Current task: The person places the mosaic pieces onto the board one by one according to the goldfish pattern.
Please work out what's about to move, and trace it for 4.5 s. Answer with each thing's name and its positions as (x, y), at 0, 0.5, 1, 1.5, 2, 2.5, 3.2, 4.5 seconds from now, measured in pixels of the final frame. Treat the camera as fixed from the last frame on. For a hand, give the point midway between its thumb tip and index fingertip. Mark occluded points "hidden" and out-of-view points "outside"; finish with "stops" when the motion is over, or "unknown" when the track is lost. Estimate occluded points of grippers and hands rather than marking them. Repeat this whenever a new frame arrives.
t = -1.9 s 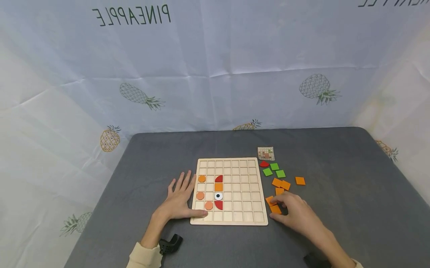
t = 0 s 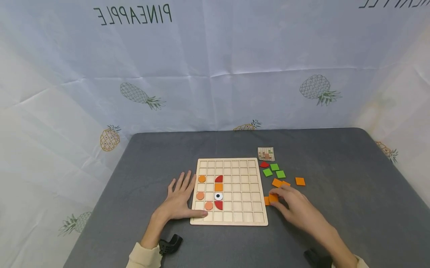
orange square tile: (273, 198) (260, 187) (244, 181) (228, 184) stops
right hand: (270, 204) (257, 192) (241, 185) (224, 187) (224, 189) (227, 190) (252, 196) (267, 202)

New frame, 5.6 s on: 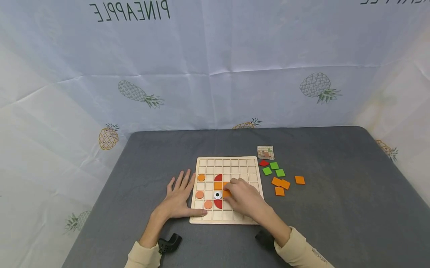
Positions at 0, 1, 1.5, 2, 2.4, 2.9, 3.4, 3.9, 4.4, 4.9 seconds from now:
orange square tile: (300, 180) (300, 180) (300, 180) (300, 180) (300, 180) (299, 180) (296, 179) (285, 178) (265, 182) (246, 189)
right hand: (225, 197) (227, 197) (255, 187) (289, 181) (300, 183) (300, 183) (296, 183) (283, 182) (262, 188) (244, 195)

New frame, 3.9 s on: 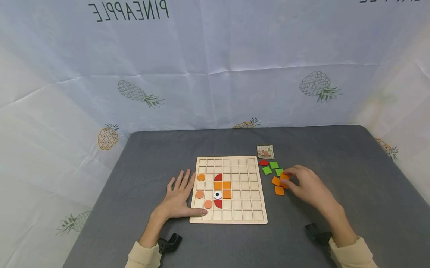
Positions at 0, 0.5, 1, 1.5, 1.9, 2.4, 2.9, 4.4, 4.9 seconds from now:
orange square tile: (285, 177) (265, 182) (245, 188) (230, 197) (227, 203) stops
right hand: (283, 182) (262, 188) (243, 194) (226, 203) (224, 208) (225, 209) (224, 210) (271, 192) (277, 195)

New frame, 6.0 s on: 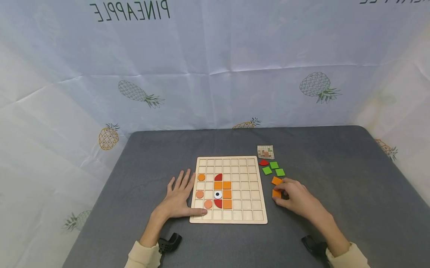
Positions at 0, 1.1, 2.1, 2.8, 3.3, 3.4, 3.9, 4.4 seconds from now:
orange square tile: (277, 194) (248, 185) (239, 185) stops
right hand: (274, 198) (245, 189) (235, 189) (236, 188) (235, 188) (235, 188) (236, 187) (257, 182)

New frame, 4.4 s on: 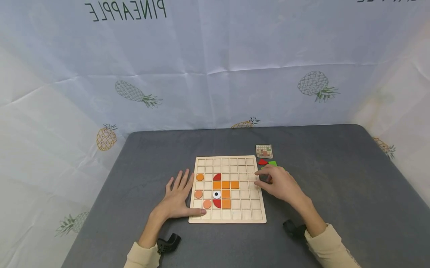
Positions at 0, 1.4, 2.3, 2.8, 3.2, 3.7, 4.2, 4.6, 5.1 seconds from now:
orange square tile: hidden (274, 182) (272, 181) (266, 181) (261, 182) (255, 183) (245, 186) (238, 191) (236, 194)
right hand: (255, 182) (271, 186) (268, 185) (263, 185) (257, 186) (252, 187) (241, 190) (234, 194) (232, 197)

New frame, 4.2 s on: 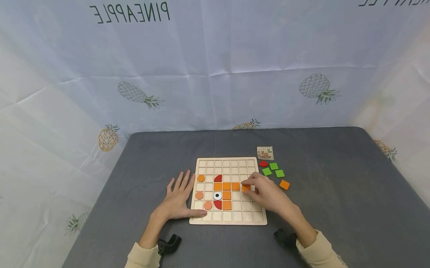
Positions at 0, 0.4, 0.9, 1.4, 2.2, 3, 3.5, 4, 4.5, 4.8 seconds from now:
orange square tile: (246, 188) (239, 193) (237, 195) stops
right hand: (242, 192) (235, 195) (233, 198) (233, 199) (254, 189) (281, 185) (284, 188) (284, 191) stops

